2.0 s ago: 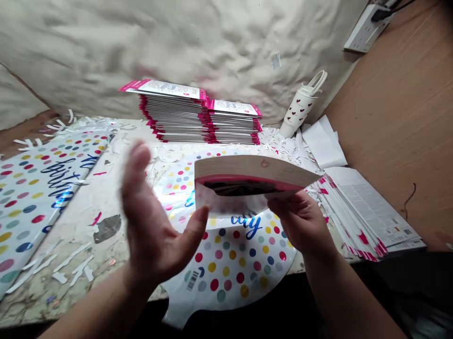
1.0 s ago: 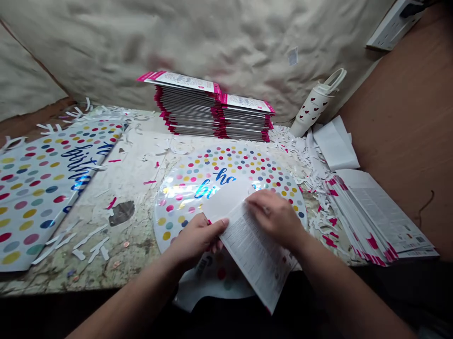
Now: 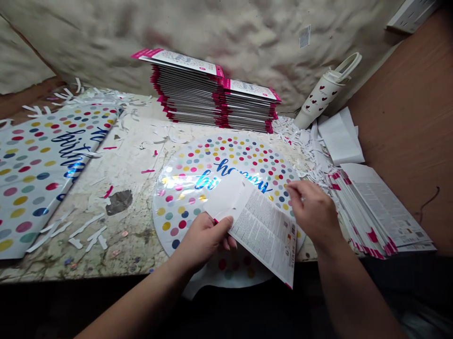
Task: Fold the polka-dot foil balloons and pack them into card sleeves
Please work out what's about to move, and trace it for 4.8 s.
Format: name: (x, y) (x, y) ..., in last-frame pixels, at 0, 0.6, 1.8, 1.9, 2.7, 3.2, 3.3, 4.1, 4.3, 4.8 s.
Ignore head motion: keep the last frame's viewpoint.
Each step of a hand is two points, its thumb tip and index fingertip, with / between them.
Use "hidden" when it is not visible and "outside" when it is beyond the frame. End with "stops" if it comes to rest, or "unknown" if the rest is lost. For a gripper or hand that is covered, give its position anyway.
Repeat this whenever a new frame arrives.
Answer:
white and pink card sleeve: (256, 224) (257, 220) (220, 194) (220, 190) (222, 193) (221, 194) (224, 192) (229, 194) (235, 197) (280, 197)
left hand: (238, 218)/(237, 247) (242, 217)/(244, 243) (220, 236)/(222, 231) (220, 221)/(215, 219) (222, 233)/(216, 238) (203, 238)/(207, 240) (217, 255)/(220, 262) (213, 213)/(218, 219) (220, 216)/(222, 229) (230, 220)/(259, 201)
right hand: (281, 194)/(273, 192) (302, 189)/(302, 174) (241, 227)/(236, 226) (238, 216)/(238, 214) (243, 231)/(243, 233) (245, 227)/(227, 215) (244, 224)/(229, 213) (239, 236)/(227, 219) (231, 225)/(219, 220) (286, 205)/(289, 173)

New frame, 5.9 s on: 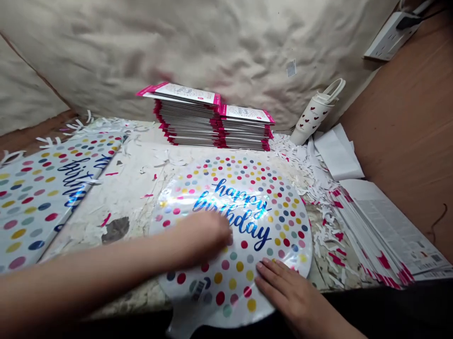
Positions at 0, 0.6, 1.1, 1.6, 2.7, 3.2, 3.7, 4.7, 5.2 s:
polka-dot foil balloon: (235, 215) (228, 229) (226, 228) (227, 224) (227, 188) (227, 191) (195, 189) (240, 157) (214, 235)
right hand: (276, 297)/(255, 278) (270, 315)/(250, 285) (236, 267)/(237, 280) (296, 275)/(275, 243) (213, 221)/(214, 198) (273, 220)/(283, 201) (175, 240)/(159, 216) (271, 205)/(259, 191) (245, 271)/(231, 262)

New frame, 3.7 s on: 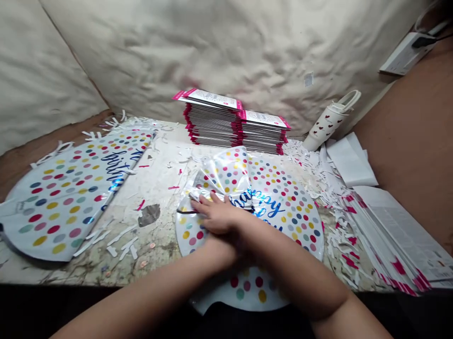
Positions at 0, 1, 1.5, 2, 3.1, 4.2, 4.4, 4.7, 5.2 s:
polka-dot foil balloon: (223, 181) (272, 153) (236, 224) (236, 225) (239, 228) (234, 212) (238, 210) (237, 208) (253, 236)
left hand: (245, 243)/(241, 238) (201, 216)/(200, 201) (208, 176)/(207, 179) (219, 175)/(213, 160) unknown
right hand: (202, 225)/(188, 204) (297, 195)/(289, 181) (263, 259)/(250, 251) (263, 256)/(249, 251) (287, 212)/(271, 197) (275, 210)/(279, 223) (273, 203)/(274, 214) (260, 228)/(254, 211) (276, 251)/(283, 225)

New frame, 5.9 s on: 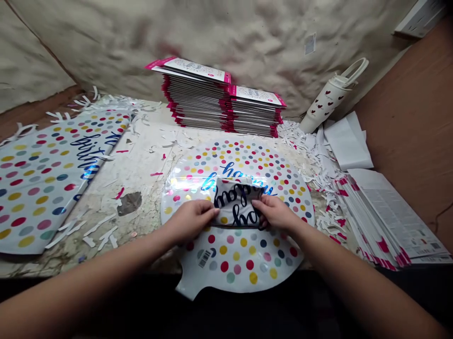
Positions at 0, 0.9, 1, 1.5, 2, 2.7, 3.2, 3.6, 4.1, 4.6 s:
polka-dot foil balloon: (239, 204) (230, 202) (231, 200) (233, 191) (236, 259) (302, 182) (256, 181) (255, 187) (258, 188) (236, 191)
white and pink card sleeve: (396, 211) (396, 211) (396, 211) (412, 212) (271, 203) (270, 222) (228, 249) (227, 249) (231, 249) (223, 253)
left hand: (219, 214)/(214, 224) (213, 207)/(208, 198) (212, 203)/(206, 200) (231, 193)/(226, 182) (216, 242)/(225, 227) (270, 256)/(270, 243) (241, 230)/(238, 229) (254, 212)/(239, 209) (241, 212)/(238, 216) (245, 212)/(240, 218)
right hand: (254, 205)/(253, 212) (226, 238)/(224, 192) unknown

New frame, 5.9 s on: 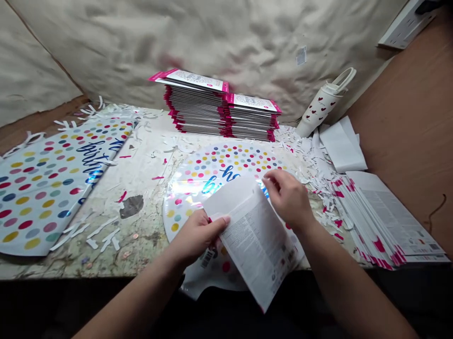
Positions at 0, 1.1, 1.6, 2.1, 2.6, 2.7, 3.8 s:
white and pink card sleeve: (253, 240) (258, 245) (261, 238) (244, 196) (228, 213) (229, 210) (231, 197)
left hand: (233, 219)/(229, 232) (241, 227)/(237, 253) (239, 224)/(237, 244) (224, 218)/(209, 186) (216, 255)/(228, 246) (218, 254)/(226, 246) (219, 215)/(217, 215)
right hand: (262, 186)/(258, 190) (253, 211)/(248, 213) (267, 205)/(260, 196) (262, 217)/(248, 201) (249, 248)/(238, 241) (248, 249)/(237, 241) (236, 234)/(224, 223)

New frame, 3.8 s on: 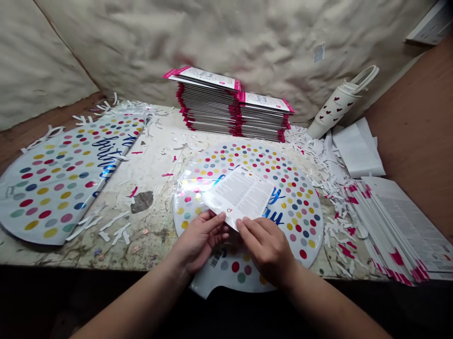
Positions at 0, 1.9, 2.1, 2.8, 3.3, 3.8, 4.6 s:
white and pink card sleeve: (241, 197) (206, 73) stops
polka-dot foil balloon: (277, 202) (277, 202) (250, 198) (251, 196) (247, 200) (243, 174) (244, 174)
left hand: (228, 214)/(226, 215) (246, 205)/(243, 209) (240, 287)/(251, 282) (183, 229)/(203, 218) (184, 237)/(209, 230) (199, 170)/(195, 165) (225, 210)/(223, 189)
right hand: (246, 235)/(234, 224) (282, 278)/(264, 257) (286, 266)/(266, 254) (274, 250)/(256, 242) (321, 241)/(306, 216) (305, 178)/(304, 186) (288, 201)/(291, 186)

